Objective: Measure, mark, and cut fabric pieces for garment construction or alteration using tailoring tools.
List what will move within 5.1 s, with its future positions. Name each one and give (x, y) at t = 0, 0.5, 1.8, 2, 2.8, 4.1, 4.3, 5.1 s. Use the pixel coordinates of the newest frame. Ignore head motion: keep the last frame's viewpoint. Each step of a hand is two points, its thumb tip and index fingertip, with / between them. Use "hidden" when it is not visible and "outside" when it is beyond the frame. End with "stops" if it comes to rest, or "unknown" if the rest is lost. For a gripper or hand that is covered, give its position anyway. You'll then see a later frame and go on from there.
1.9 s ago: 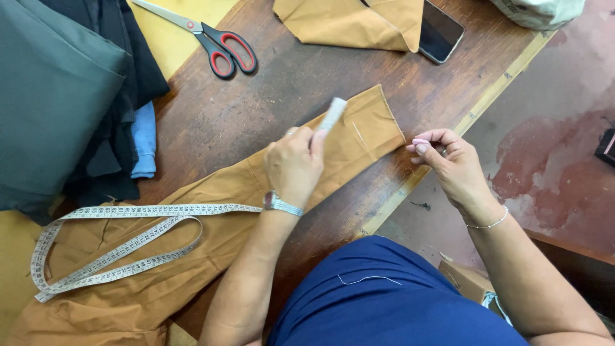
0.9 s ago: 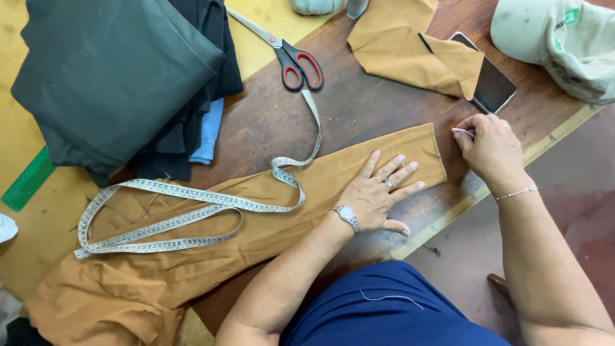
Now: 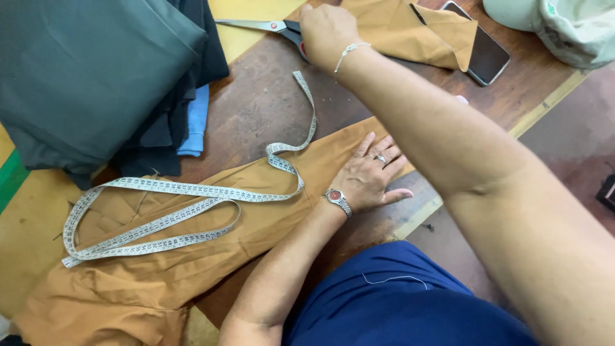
white measuring tape: (159, 186) (159, 186) (233, 205) stops
scissors with red and black handles: (283, 27) (331, 44) stops
left hand: (413, 194)/(406, 157) (409, 186)/(404, 159) (386, 119)/(377, 101) (386, 119)/(381, 106) (410, 144)/(390, 121) (413, 176)/(389, 112) (413, 177)/(387, 109) (409, 176)/(379, 108)
right hand: (310, 39)/(312, 24) (366, 61)/(362, 42) (427, 203)/(415, 186) (425, 202)/(412, 184) (424, 209)/(413, 185) (445, 107)/(454, 98) (444, 108)/(449, 103) (383, 128)/(384, 122)

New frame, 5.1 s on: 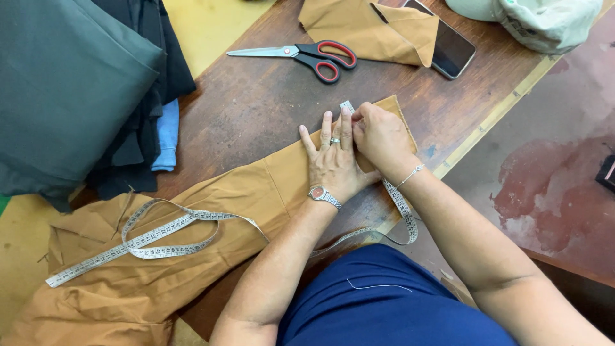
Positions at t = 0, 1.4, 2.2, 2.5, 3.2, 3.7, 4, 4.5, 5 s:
pink tailor's chalk: hidden (442, 124) (437, 108) stops
scissors with red and black handles: (297, 52) (297, 52) (300, 53) (304, 56) (443, 228) (410, 202) (408, 195) (411, 200) (399, 182)
left hand: (382, 174)/(344, 109) (402, 195)/(414, 189) (41, 173)/(70, 156) (343, 172)/(343, 157) (372, 173)/(354, 132) (372, 175)/(353, 133) (373, 176)/(352, 131) stops
right hand: (355, 128)/(356, 121) (447, 125)/(447, 117) (325, 83)/(324, 58) (337, 68)/(334, 56) (446, 266)/(445, 247) (408, 234)/(411, 223) (408, 226)/(413, 220) (412, 230)/(426, 232) (397, 211)/(410, 212)

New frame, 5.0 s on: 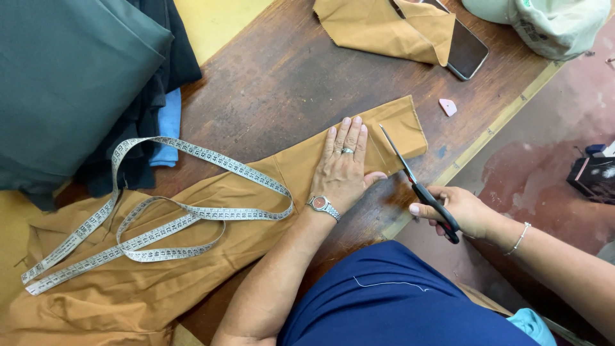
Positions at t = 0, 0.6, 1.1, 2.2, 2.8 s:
scissors with red and black handles: (414, 182) (407, 172) (403, 162) (397, 146) (397, 126)
right hand: (409, 210)/(421, 212) (400, 199)/(416, 205) (400, 188)/(416, 194) (391, 175)/(409, 177) (393, 172)/(400, 141)

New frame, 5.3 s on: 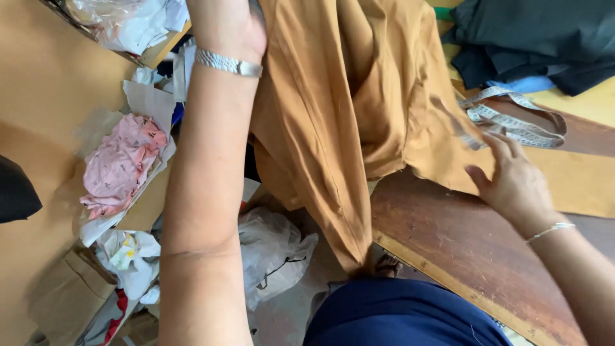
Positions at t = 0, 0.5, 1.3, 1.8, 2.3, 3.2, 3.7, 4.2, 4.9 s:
tan garment: hidden (308, 100) (414, 138) (422, 136) (413, 137) (443, 147) (424, 147) (449, 136) (443, 135)
right hand: (467, 169)/(482, 140) (421, 201)/(416, 204) outside outside outside outside outside (602, 273)/outside outside

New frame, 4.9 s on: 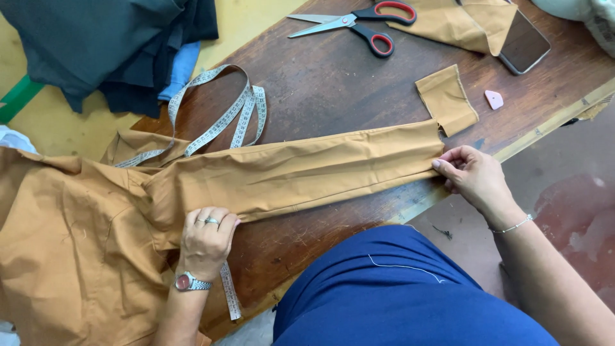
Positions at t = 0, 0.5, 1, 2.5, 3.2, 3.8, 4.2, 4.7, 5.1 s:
small tan fabric cuff piece: (447, 100) (447, 100) (447, 100) (447, 100) (447, 100) (427, 109) (384, 138) (401, 153) (394, 163)
left hand: (241, 216)/(236, 218) (216, 218)/(219, 217) (289, 214)/(289, 206) (341, 199)/(338, 200) (367, 192)/(350, 141) (365, 147)/(393, 133) (375, 139)/(376, 122) (385, 147)/(392, 133) (382, 150)/(383, 138)
right hand: (433, 162)/(440, 166) (466, 128)/(485, 126) (443, 152)/(453, 143) (438, 168)/(439, 151) (422, 149)/(439, 124) (416, 141)/(415, 146) (402, 184)/(394, 187) (425, 141)/(427, 128) (392, 178)/(397, 161)

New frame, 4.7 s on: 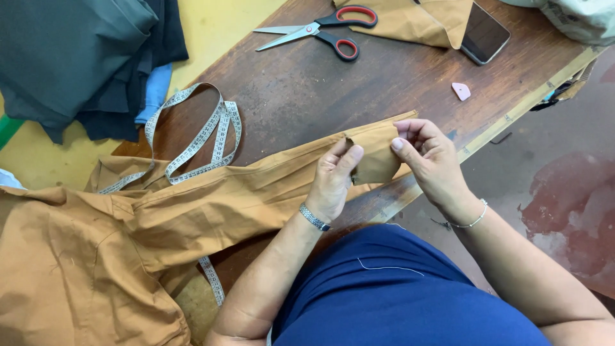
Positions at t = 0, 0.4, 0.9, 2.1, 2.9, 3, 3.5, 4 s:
small tan fabric cuff piece: (375, 153) (368, 164) (364, 170) (389, 177) (404, 146) (402, 145) (403, 143) (410, 142)
left hand: (359, 149)/(365, 134) (356, 152)/(356, 141) (346, 149)/(346, 141) (382, 159)/(386, 158) (395, 123)/(397, 122) (393, 123)/(396, 122) (392, 117)/(392, 121) (411, 164)/(401, 134)
right hand: (396, 140)/(398, 126) (369, 179)/(372, 161) (380, 197)/(386, 193) (401, 198)/(418, 179) (423, 159)/(430, 150) (421, 160)/(430, 148) (414, 164)/(420, 153) (449, 158)/(441, 150)

